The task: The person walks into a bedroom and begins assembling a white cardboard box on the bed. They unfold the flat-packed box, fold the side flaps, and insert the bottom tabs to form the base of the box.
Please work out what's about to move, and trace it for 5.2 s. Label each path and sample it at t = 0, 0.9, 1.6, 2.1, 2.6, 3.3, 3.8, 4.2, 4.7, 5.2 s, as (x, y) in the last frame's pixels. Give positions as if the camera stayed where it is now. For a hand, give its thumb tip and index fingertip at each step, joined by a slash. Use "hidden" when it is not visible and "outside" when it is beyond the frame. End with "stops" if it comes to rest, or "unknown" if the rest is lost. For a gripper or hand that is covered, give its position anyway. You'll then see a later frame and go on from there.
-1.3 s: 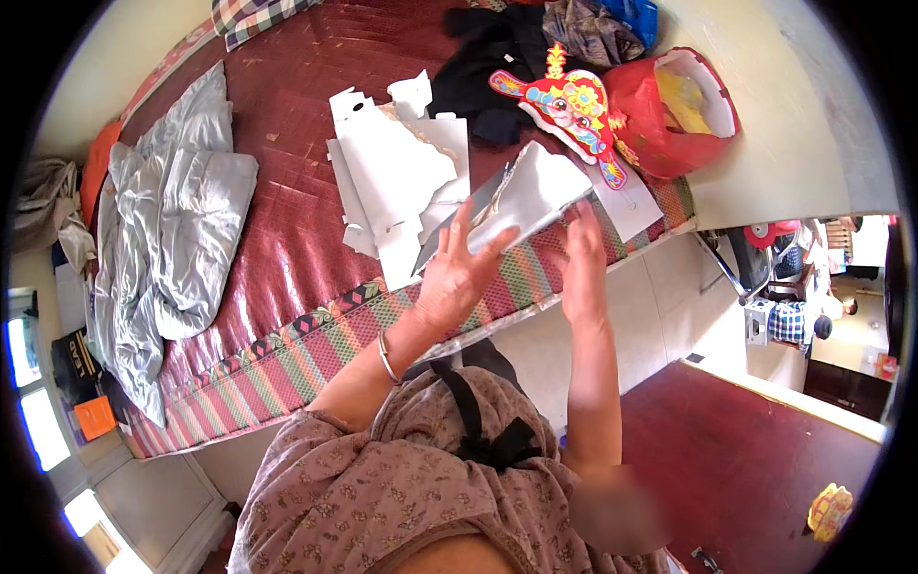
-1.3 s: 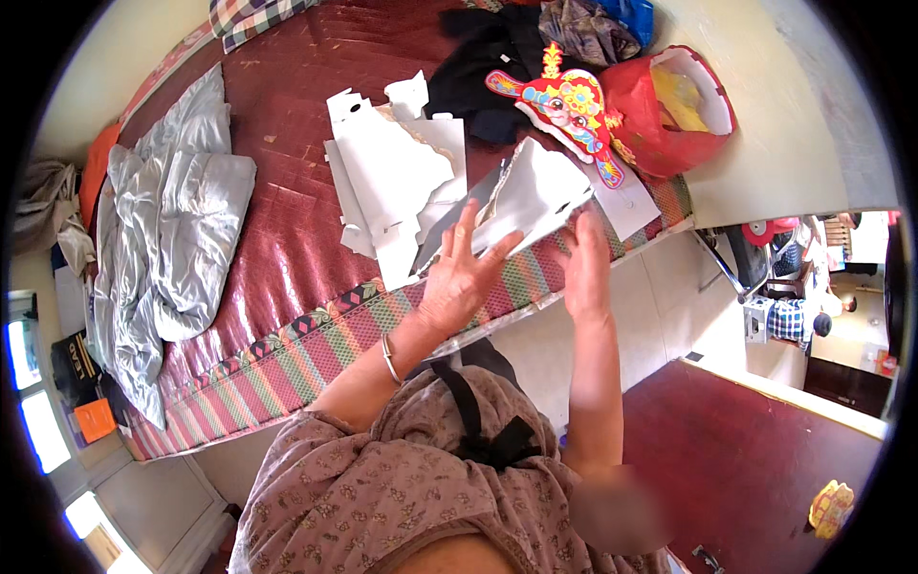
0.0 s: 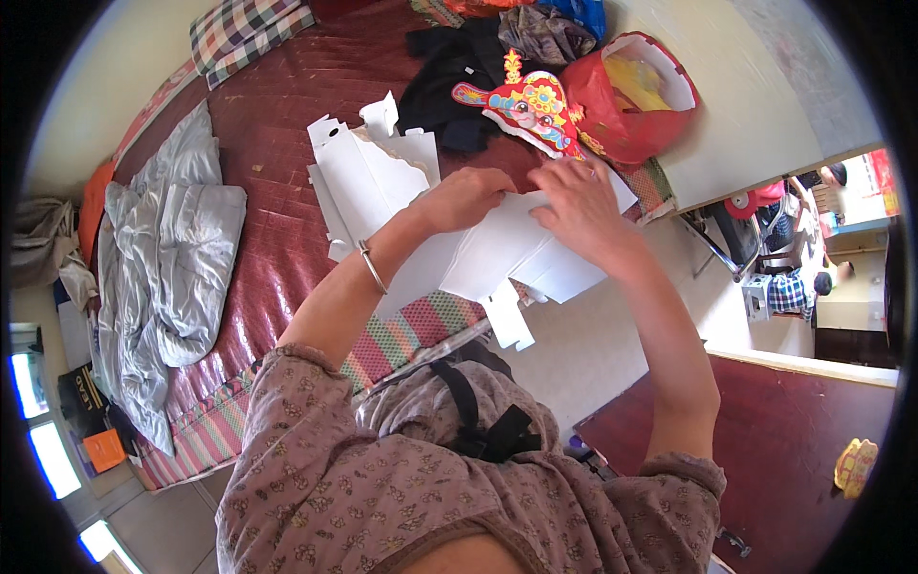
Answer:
white cardboard box sheet: (495, 255) (501, 277) (530, 313) (518, 317) (519, 287) (515, 271) (506, 259) (508, 262) (413, 260) (312, 273)
torn white cardboard piece: hidden hidden hidden hidden hidden hidden hidden hidden (521, 294) (551, 280)
left hand: (498, 199)/(511, 192) (530, 194)/(524, 189) (549, 199)/(536, 208) (529, 240)/(519, 239) (532, 195)/(512, 204) (530, 175)/(504, 184) (514, 171)/(492, 183) (521, 169)/(499, 181) (379, 144)/(371, 157) (235, 202)/(236, 216)
right hand: (546, 210)/(547, 184) (546, 212)/(540, 195) (557, 230)/(557, 223) (556, 260)/(585, 247) (542, 233)/(561, 224) (582, 236)/(582, 217) (594, 233)/(601, 230) (574, 233)/(579, 228) (574, 338)/(571, 332) (610, 333)/(608, 327)

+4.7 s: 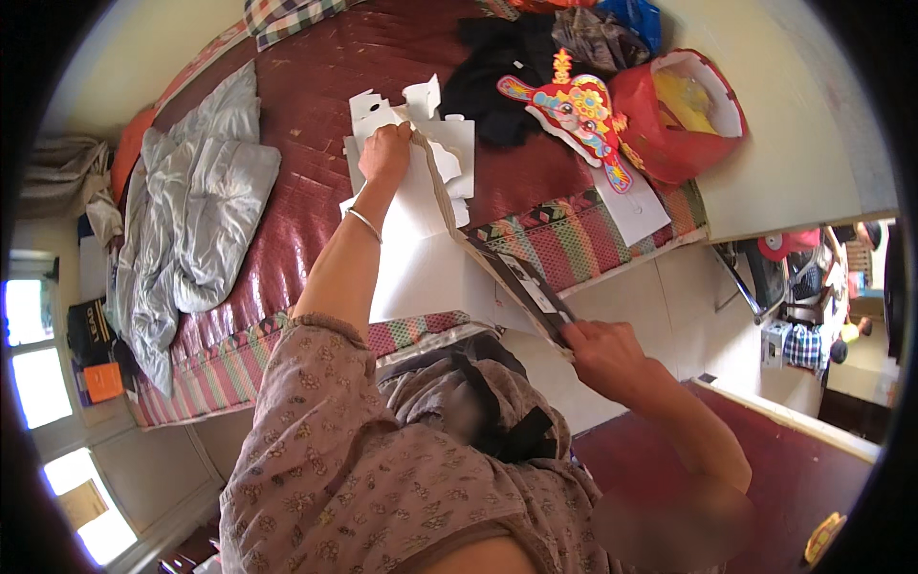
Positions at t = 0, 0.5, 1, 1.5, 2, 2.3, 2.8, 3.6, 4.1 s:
white cardboard box sheet: (423, 244) (327, 244) (337, 309) (382, 230) (409, 150) (404, 161) (440, 191) (475, 213) (530, 248)
torn white cardboard piece: (519, 294) (558, 284) (414, 169) (405, 141) hidden hidden hidden hidden hidden
stack of white cardboard pieces: (423, 143) (423, 143) (423, 143) (423, 143) (423, 143) (402, 155) (463, 184) (502, 198) (526, 211)
left hand: (407, 124)/(399, 137) (260, 166)/(260, 180) (264, 238)/(272, 244) (366, 143)/(363, 156) (342, 203)/(341, 201) (366, 218)/(365, 204) (408, 265)/(402, 252) (450, 281)/(444, 269) (490, 294)/(492, 287)
right hand: (574, 347)/(571, 341) (613, 349)/(613, 342) (445, 208)/(442, 217) (430, 270)/(430, 260) (441, 175)/(446, 167) (461, 223)/(469, 207) (568, 314)/(569, 304) (507, 212)/(511, 190) (571, 247)/(571, 222)

